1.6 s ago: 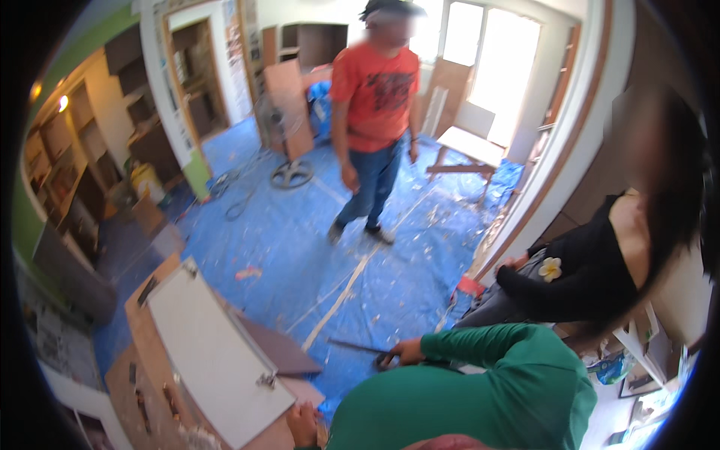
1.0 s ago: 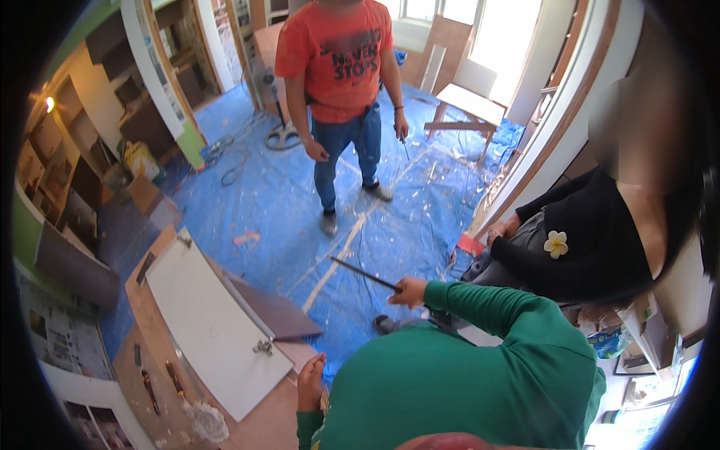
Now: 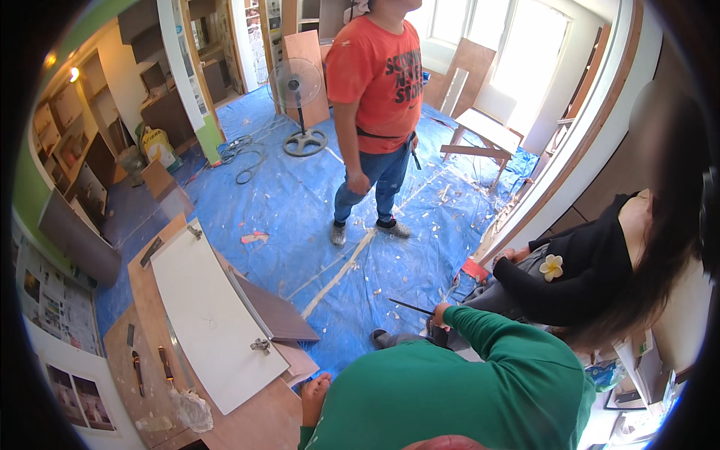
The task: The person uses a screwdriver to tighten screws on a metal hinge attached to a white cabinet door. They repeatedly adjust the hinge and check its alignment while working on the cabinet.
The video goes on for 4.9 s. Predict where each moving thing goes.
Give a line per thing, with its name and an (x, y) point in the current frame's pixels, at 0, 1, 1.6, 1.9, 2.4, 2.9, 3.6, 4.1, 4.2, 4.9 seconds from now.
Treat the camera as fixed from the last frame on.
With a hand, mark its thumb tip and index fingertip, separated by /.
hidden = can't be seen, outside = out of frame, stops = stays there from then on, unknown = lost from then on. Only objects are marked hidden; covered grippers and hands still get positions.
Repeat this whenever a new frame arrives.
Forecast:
flat metal file with black handle: (432, 314) (437, 306) (389, 298) (375, 281) (401, 298) outside hidden hidden hidden (418, 314)
left hand: (325, 381)/(327, 375) (267, 376)/(286, 356) (113, 270)/(103, 247) (162, 330)/(162, 315) (275, 404)/(262, 391) (113, 352)/(107, 336) (128, 369)/(127, 368) unknown
right hand: (438, 324)/(440, 327) (434, 323)/(444, 322) (385, 310)/(391, 314) (374, 300)/(377, 300) (403, 318)/(401, 313) outside outside (308, 76)/(289, 70) (293, 203)/(285, 197) (421, 323)/(423, 321)

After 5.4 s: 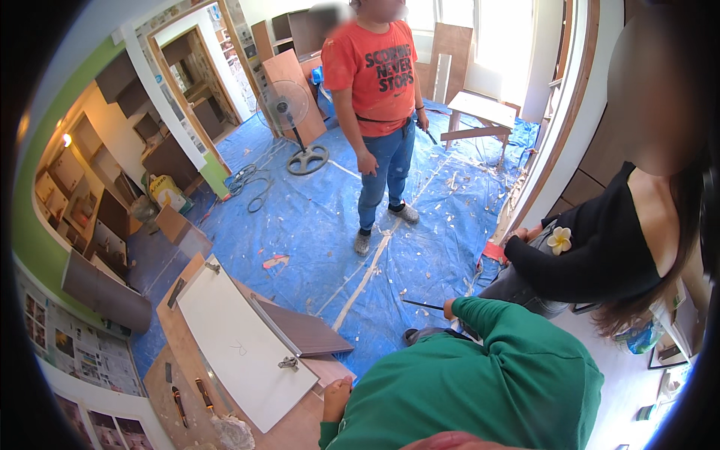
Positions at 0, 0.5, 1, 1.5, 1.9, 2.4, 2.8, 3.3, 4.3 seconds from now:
flat metal file with black handle: (444, 309) (446, 308) (446, 307) (448, 300) (436, 302) (450, 292) (453, 299) (445, 304) (534, 137)
left hand: (348, 378)/(351, 389) (348, 396)/(360, 378) (330, 403)/(359, 403) outside unknown
right hand: (450, 319)/(452, 316) (453, 319)/(454, 317) (451, 317)/(455, 315) (450, 309)/(453, 307) (445, 314)/(444, 309) (460, 305)/(456, 302) (459, 311)/(460, 307) (451, 314)/(452, 311) (518, 137)/(520, 139)

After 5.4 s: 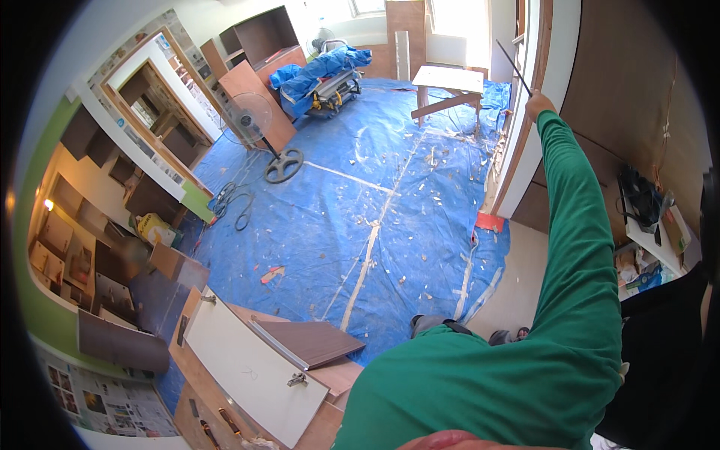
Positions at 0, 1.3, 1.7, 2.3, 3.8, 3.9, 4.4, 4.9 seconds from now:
flat metal file with black handle: (529, 92) (460, 289) (449, 279) (420, 306) hidden outside (462, 267) (408, 261)
left hand: outside (288, 413)/(307, 411) (323, 383)/(327, 372) (371, 357)/(364, 359) (40, 180)/(44, 173) (80, 278)/(83, 264) (399, 383)/(400, 383) (389, 391)/(379, 393)
right hand: (533, 99)/(531, 91) (462, 295)/(471, 290) (452, 296)/(449, 292) (417, 315)/(404, 310) unknown

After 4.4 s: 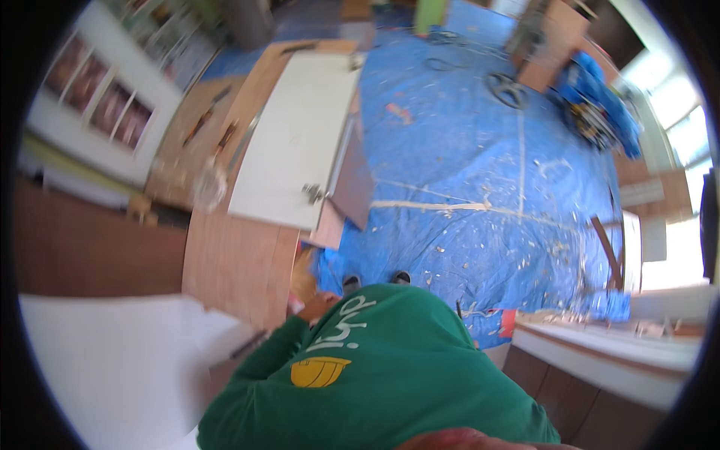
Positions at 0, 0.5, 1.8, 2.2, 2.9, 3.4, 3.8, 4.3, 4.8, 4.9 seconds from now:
flat metal file with black handle: (459, 312) (457, 260) (332, 253) (334, 245) (335, 240) (338, 241) (339, 229) (338, 232) (338, 227) (338, 225)
left hand: (335, 302)/(334, 301) (326, 298)/(319, 288) (263, 191)/(251, 176) (259, 189)/(246, 173) unknown
right hand: (454, 343)/(455, 345) (450, 256)/(448, 258) (326, 228)/(323, 218) (324, 224)/(325, 224) (320, 216)/(323, 221) stops

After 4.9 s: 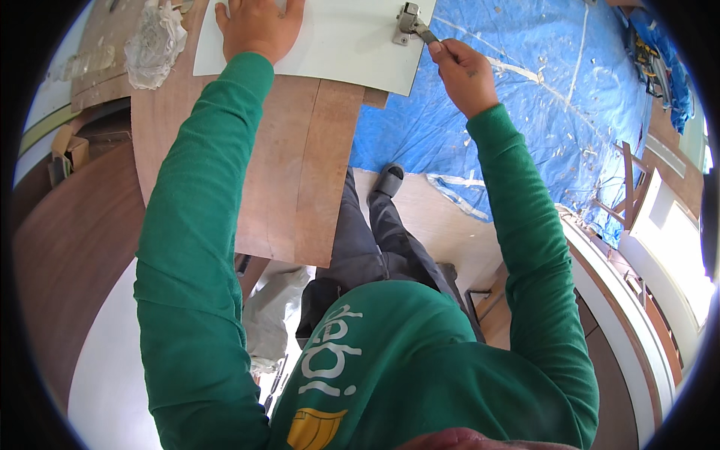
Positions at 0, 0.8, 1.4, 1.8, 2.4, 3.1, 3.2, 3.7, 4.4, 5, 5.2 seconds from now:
flat metal file with black handle: (460, 80) (458, 86) (461, 88) (461, 74) (458, 86) (458, 90) (458, 89) (457, 86) (456, 92) (459, 86) (454, 106)
right hand: (431, 48)/(434, 63) (428, 48)/(437, 65) (430, 51)/(436, 70) (432, 35)/(435, 59) (431, 44)/(432, 69) (431, 39)/(433, 65) (431, 42)/(432, 67) (429, 42)/(433, 66) (429, 42)/(433, 68) (432, 31)/(435, 54) (428, 50)/(432, 71)

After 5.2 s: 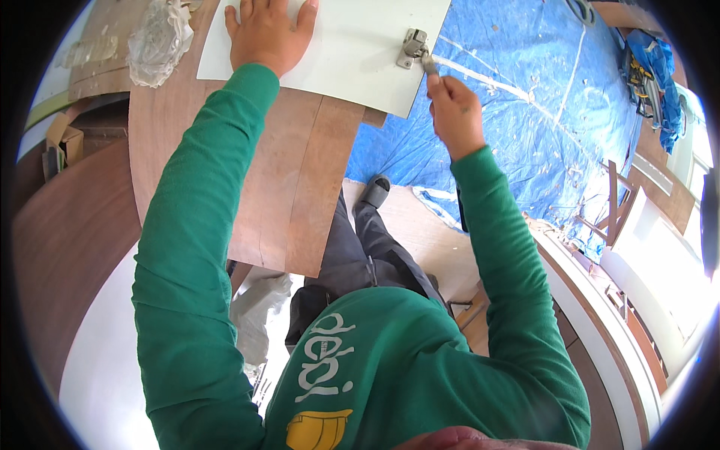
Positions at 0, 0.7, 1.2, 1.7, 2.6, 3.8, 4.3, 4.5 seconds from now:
flat metal file with black handle: (450, 129) (456, 108) (451, 134) (455, 107) (455, 105) (455, 98) (455, 96) (448, 120)
right hand: (430, 73)/(432, 93) (447, 39)/(445, 60) (444, 72)/(438, 86) (434, 69)/(438, 84) (432, 73)/(432, 93) (430, 68)/(429, 86) (432, 65)/(430, 82) (428, 79)/(427, 97)

